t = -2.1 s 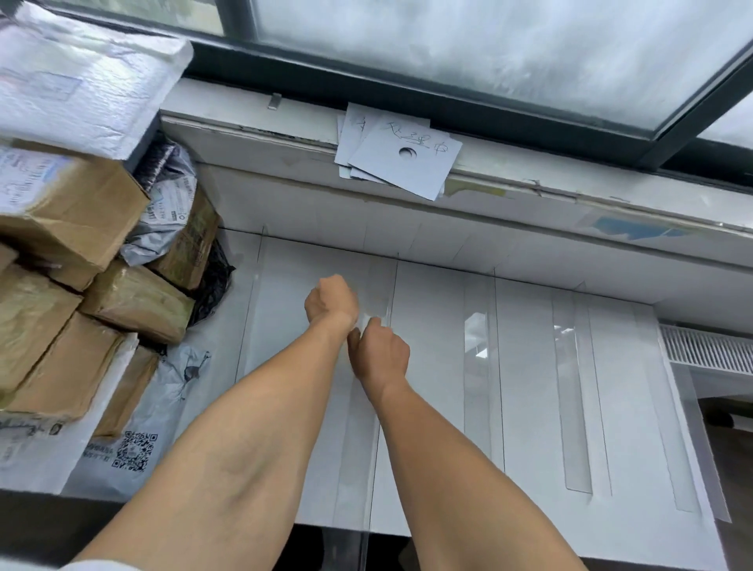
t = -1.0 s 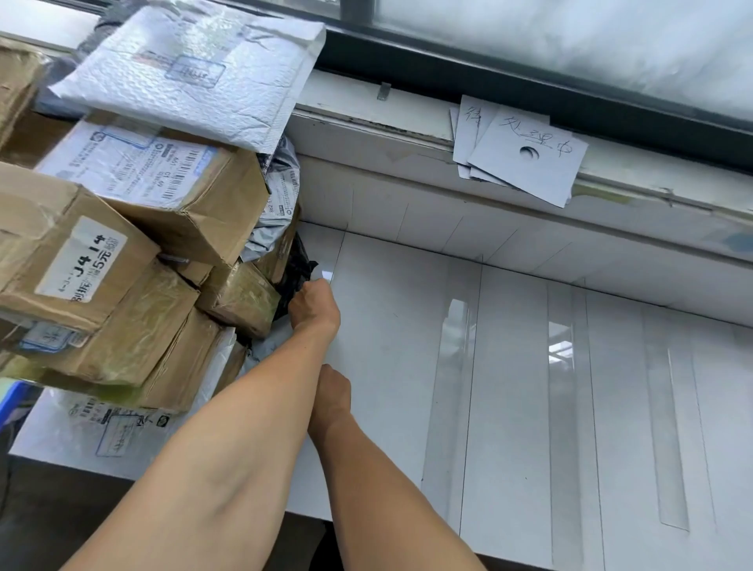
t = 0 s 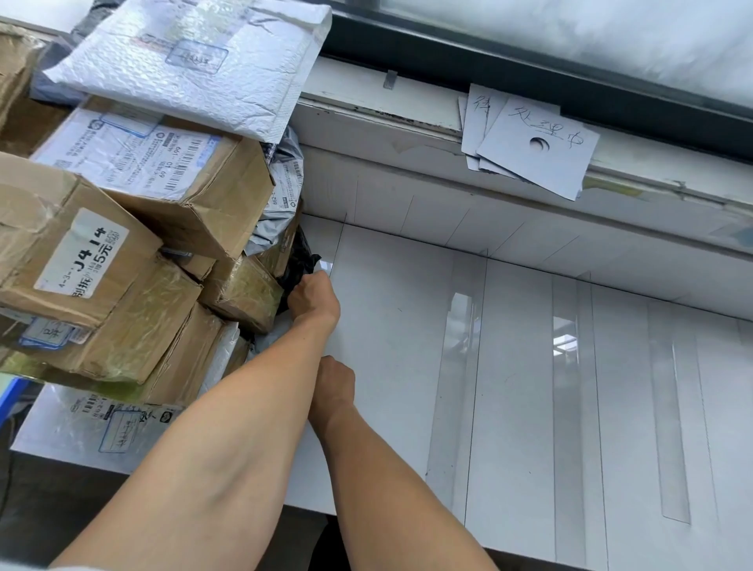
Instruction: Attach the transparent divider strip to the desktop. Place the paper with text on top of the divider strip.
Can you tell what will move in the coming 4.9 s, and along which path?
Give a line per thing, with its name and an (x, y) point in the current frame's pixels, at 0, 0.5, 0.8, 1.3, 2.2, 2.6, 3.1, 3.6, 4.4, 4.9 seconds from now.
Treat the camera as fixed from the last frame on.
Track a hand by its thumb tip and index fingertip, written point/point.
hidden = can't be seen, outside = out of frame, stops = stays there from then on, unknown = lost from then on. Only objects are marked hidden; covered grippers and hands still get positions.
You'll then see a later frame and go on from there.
white paper card marked 处理中: (539, 146) (539, 146) (539, 146) (539, 146) (539, 146) (542, 145) (538, 146) (548, 135) outside outside
left hand: (314, 291)/(316, 285) (378, 267)/(361, 265) (442, 269)/(418, 250) (507, 275)/(478, 261) (514, 157)/(504, 144) (523, 141)/(514, 121) (521, 140)/(509, 121) (518, 115)/(505, 102) outside/(739, 146) outside
right hand: (313, 377)/(310, 386) (371, 322)/(385, 325) (433, 306)/(451, 303) (498, 311)/(508, 296) (567, 208)/(589, 192) (584, 178)/(597, 159) (577, 164)/(606, 139) (583, 156)/(629, 120) outside outside

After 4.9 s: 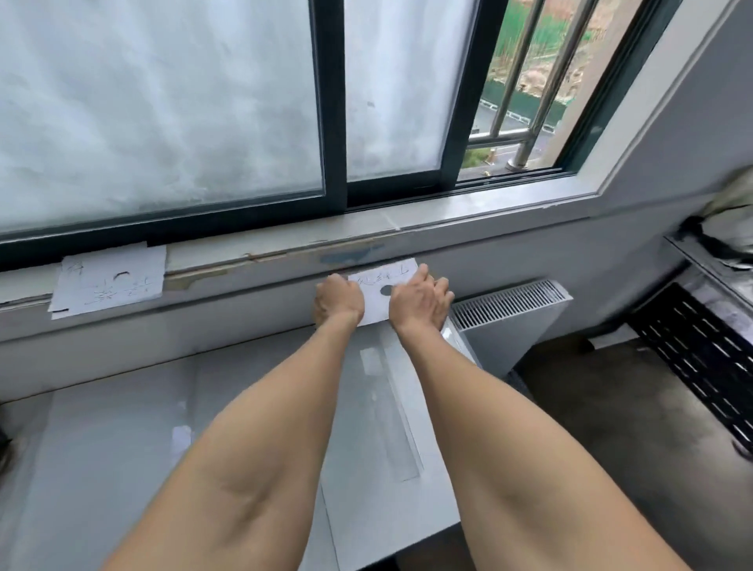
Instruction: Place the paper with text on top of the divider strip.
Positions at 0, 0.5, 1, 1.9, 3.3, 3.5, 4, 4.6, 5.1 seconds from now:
white paper card marked 处理中: (384, 291) (419, 320) (409, 317) (395, 323) stops
white paper card marked 异常: (122, 277) (122, 277) (122, 277) (122, 277) (119, 278) (120, 274) (118, 261) (139, 261) (148, 298)
left hand: (344, 285)/(349, 291) (384, 314)/(390, 318) (382, 319)/(385, 315) (362, 284)/(362, 286) (69, 305)/(73, 295) (63, 301)/(60, 287) (70, 284)/(73, 274) (67, 278)/(86, 288) (129, 261)/(129, 246)
right hand: (407, 283)/(423, 272) (440, 317)/(447, 314) (428, 315)/(436, 306) (391, 289)/(396, 280) (135, 288)/(155, 264) (134, 283)/(164, 256) (139, 268)/(163, 248) (170, 243)/(182, 239) (128, 247)/(143, 235)

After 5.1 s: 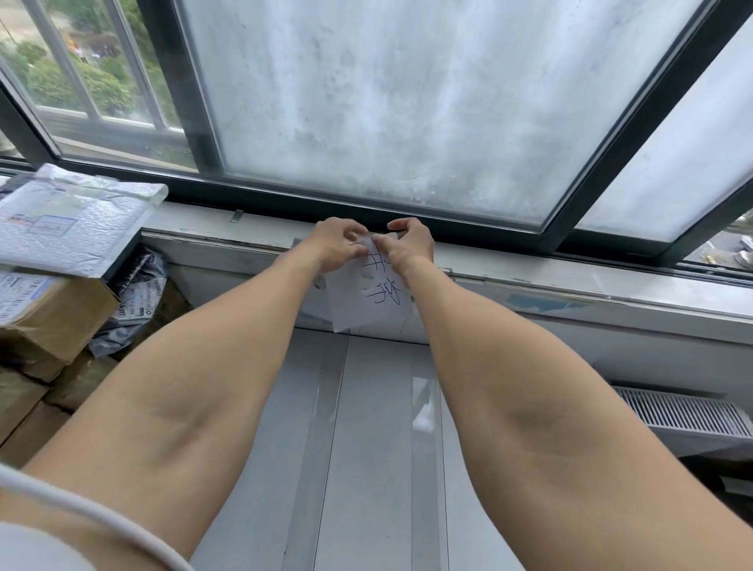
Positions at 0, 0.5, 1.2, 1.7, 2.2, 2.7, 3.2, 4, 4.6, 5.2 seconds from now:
white paper card marked 异常: (367, 286) (359, 270) (425, 319) (474, 369) (486, 380) (480, 379) stops
white paper card marked 待处理: (308, 364) (308, 364) (308, 364) (308, 364) (308, 364) (308, 364) (308, 364) (304, 358) (268, 358) (260, 344)
left hand: (369, 248)/(366, 232) (331, 262)/(334, 261) (388, 316)/(390, 307) (445, 352)/(449, 357) (467, 362)/(465, 364) (467, 355)/(465, 362) (389, 335)/(391, 335) (277, 361)/(276, 351) (245, 350)/(240, 345) (234, 335)/(240, 331)
right hand: (373, 235)/(386, 228) (402, 270)/(403, 267) (472, 328)/(466, 315) (519, 372)/(516, 371) (519, 376)/(521, 386) (514, 367)/(515, 371) (444, 349)/(441, 352) (317, 364)/(327, 359) (287, 359)/(302, 355) (285, 347)/(300, 343)

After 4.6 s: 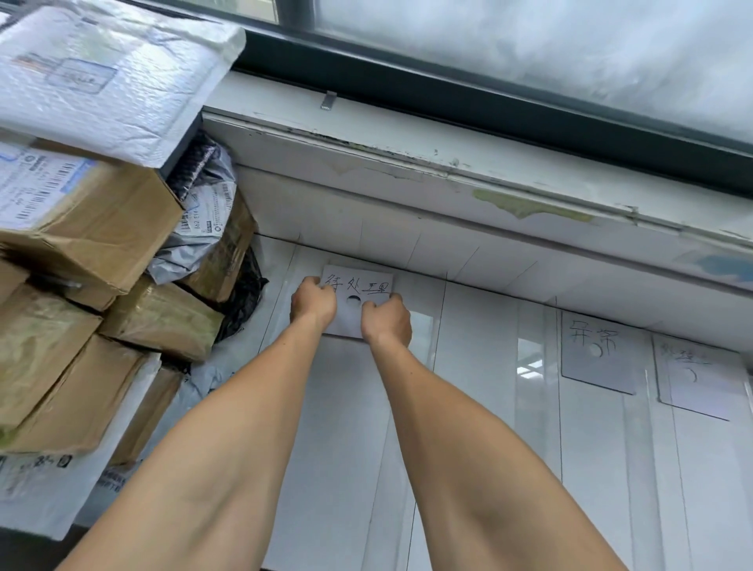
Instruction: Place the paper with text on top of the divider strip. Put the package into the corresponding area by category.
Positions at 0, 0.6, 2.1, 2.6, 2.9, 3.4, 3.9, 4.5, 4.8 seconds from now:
white paper card marked 待处理: (354, 300) (356, 285) (515, 326) (528, 336) (542, 356) stops
white bubble mailer: (100, 77) (100, 77) (100, 77) (100, 77) (100, 77) (100, 77) (100, 77) (134, 69) (143, 77)
left hand: (323, 286)/(314, 278) (314, 268)/(319, 262) (468, 311)/(461, 310) (471, 299)/(459, 292) (413, 318)/(400, 302) (294, 218)/(272, 190) (19, 57)/outside (25, 37)/(18, 15) (31, 72)/(17, 58)
right hand: (375, 303)/(389, 299) (379, 290)/(393, 285) (514, 330)/(526, 323) (515, 323)/(513, 318) (478, 324)/(477, 323) (358, 246)/(367, 232) (113, 111)/(144, 60) (66, 56)/(100, 17) (130, 75)/(182, 59)

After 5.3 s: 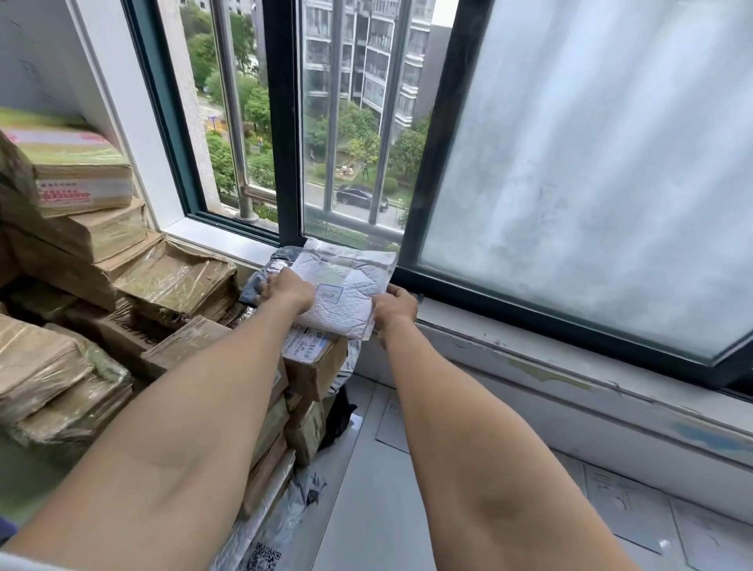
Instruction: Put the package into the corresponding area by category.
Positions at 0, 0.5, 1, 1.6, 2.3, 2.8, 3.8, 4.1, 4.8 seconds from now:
white bubble mailer: (339, 288) (415, 298) (457, 317) (490, 329) (556, 386) (537, 441) (514, 511) (511, 518) (495, 511)
left hand: (304, 285)/(286, 279) (366, 279)/(366, 272) (410, 300)/(414, 298) (449, 314)/(456, 317) (529, 372)/(522, 374) (512, 429)/(513, 430) (502, 480)/(489, 482) (498, 485)/(486, 488) (478, 411)/(466, 417)
right hand: (373, 303)/(378, 291) (468, 317)/(471, 309) (526, 341)/(525, 332) (557, 351)/(560, 345) (637, 420)/(638, 410) (622, 477)/(615, 463) (588, 519)/(584, 520) (585, 520)/(585, 524) (536, 436)/(535, 446)

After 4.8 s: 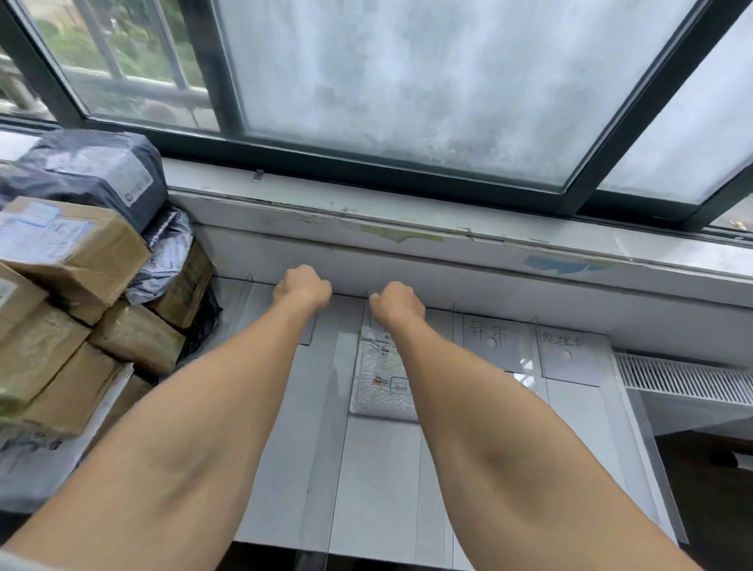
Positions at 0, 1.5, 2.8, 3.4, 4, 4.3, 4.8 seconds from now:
small cardboard box with shipping label: (68, 247) (135, 248) (311, 230) (435, 277) (392, 289) (320, 310) (274, 346)
left hand: (319, 284)/(311, 292) outside (254, 190)/(245, 197) (418, 252)/(405, 253) (372, 269)/(368, 269) (293, 279)/(287, 288) (232, 311)/(233, 320)
right hand: (380, 295)/(383, 306) (97, 227)/(132, 238) (335, 217)/(346, 205) (490, 275)/(498, 258) (446, 277)/(445, 272) (362, 287)/(361, 289) (297, 331)/(301, 326)

